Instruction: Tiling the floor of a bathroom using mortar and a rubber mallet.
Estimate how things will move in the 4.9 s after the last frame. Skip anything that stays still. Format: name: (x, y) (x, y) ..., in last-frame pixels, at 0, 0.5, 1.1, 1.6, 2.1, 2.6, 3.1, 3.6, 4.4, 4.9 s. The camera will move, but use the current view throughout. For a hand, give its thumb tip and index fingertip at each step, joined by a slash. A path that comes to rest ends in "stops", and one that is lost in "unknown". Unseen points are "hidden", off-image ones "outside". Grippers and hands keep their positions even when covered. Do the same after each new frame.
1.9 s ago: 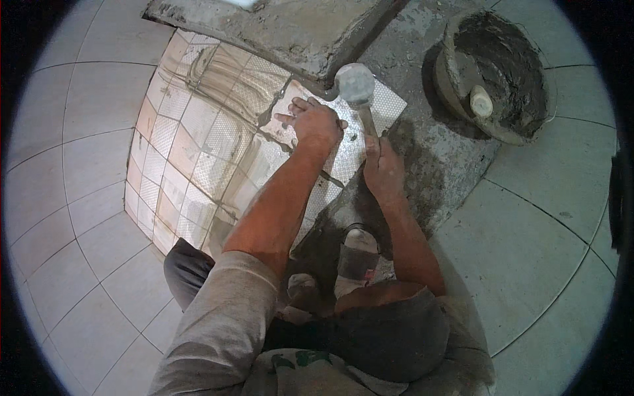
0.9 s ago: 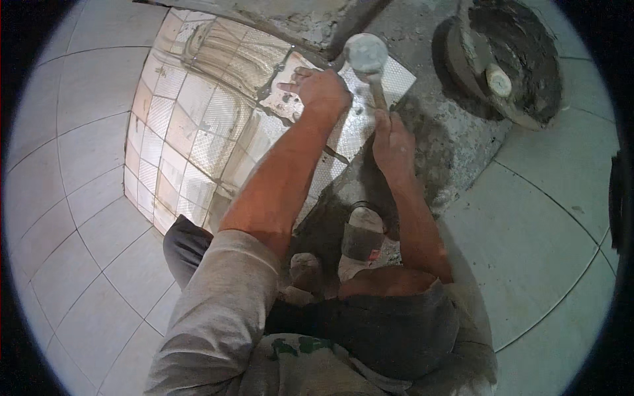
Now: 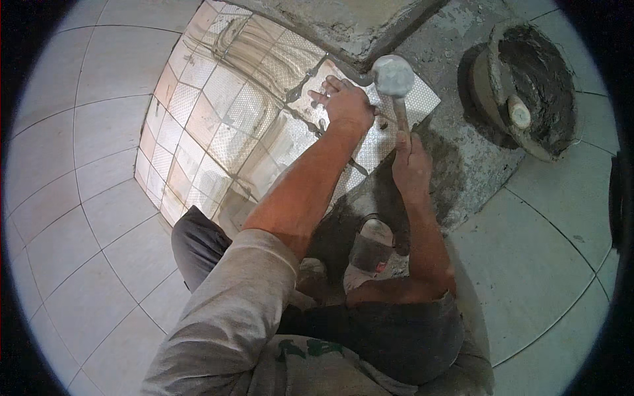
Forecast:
rubber mallet with wooden handle: (397, 96) (408, 99) (407, 101) (408, 103) (397, 103) (398, 96) (384, 111) (358, 114) (357, 113) (353, 118)
left hand: (376, 113)/(346, 86) (376, 111)/(343, 84) (374, 110)/(341, 84) (372, 109)/(342, 85) (374, 109)/(345, 88) (378, 109)/(348, 89) (349, 120)/(320, 93) (342, 128)/(313, 105) (341, 127)/(310, 104) (345, 146)/(320, 121)
right hand: (399, 136)/(402, 141) (408, 137)/(407, 144) (405, 140)/(404, 147) (406, 142)/(407, 148) (401, 141)/(402, 155) (402, 138)/(408, 143) (391, 149)/(393, 156) (371, 150)/(382, 157) stops

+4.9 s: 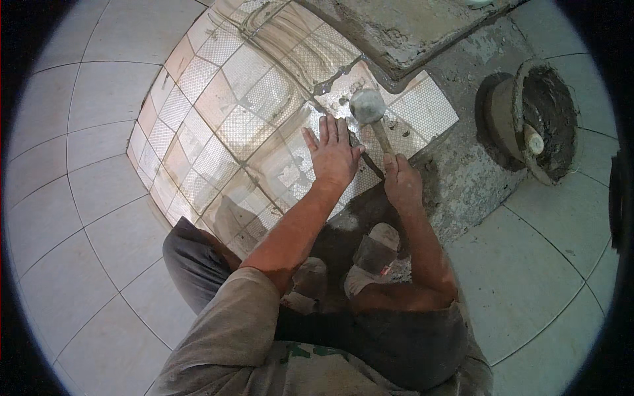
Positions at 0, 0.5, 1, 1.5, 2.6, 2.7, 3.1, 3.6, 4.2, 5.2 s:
rubber mallet with wooden handle: (374, 122) (378, 124) (374, 123) (386, 128) (386, 119) (385, 125) (381, 124) (388, 129) (386, 153) (400, 135)
right hand: (386, 158)/(392, 164) (385, 160)/(390, 165) (384, 158)/(392, 159) (393, 163)/(393, 172) (391, 157)/(393, 164) (391, 161)/(393, 169) (388, 160)/(394, 164) (392, 163)/(394, 166) (392, 187)/(390, 197) (399, 178)/(402, 176)

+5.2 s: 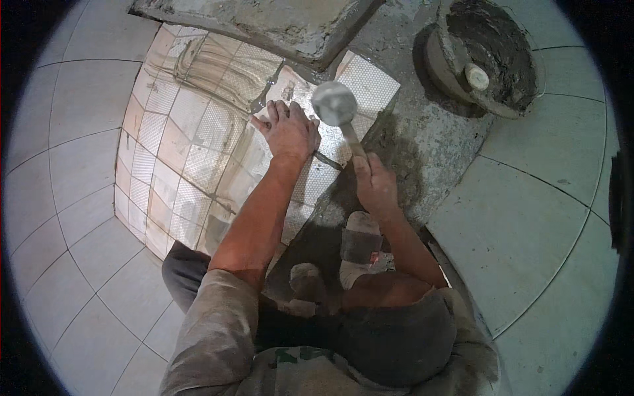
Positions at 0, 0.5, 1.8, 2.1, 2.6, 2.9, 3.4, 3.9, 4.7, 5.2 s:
rubber mallet with wooden handle: (344, 123) (401, 218) hidden hidden hidden hidden hidden hidden hidden hidden
left hand: (310, 124)/(288, 106) (260, 74)/(240, 63) (193, 90)/(191, 85) (176, 108)/(177, 100) (187, 62)/(198, 59) (174, 97)/(182, 94) (278, 109)/(285, 105) (306, 84)/(297, 83) (238, 286)/(239, 274) (276, 299)/(273, 287)
right hand: (354, 165)/(359, 162) (403, 253)/(410, 253) (420, 282)/(425, 281) (393, 271)/(400, 265) (466, 193)/(470, 184) (491, 195)/(503, 171) (496, 282)/(499, 274) (388, 145)/(404, 168) (367, 371)/(378, 364) (368, 328)/(372, 320)

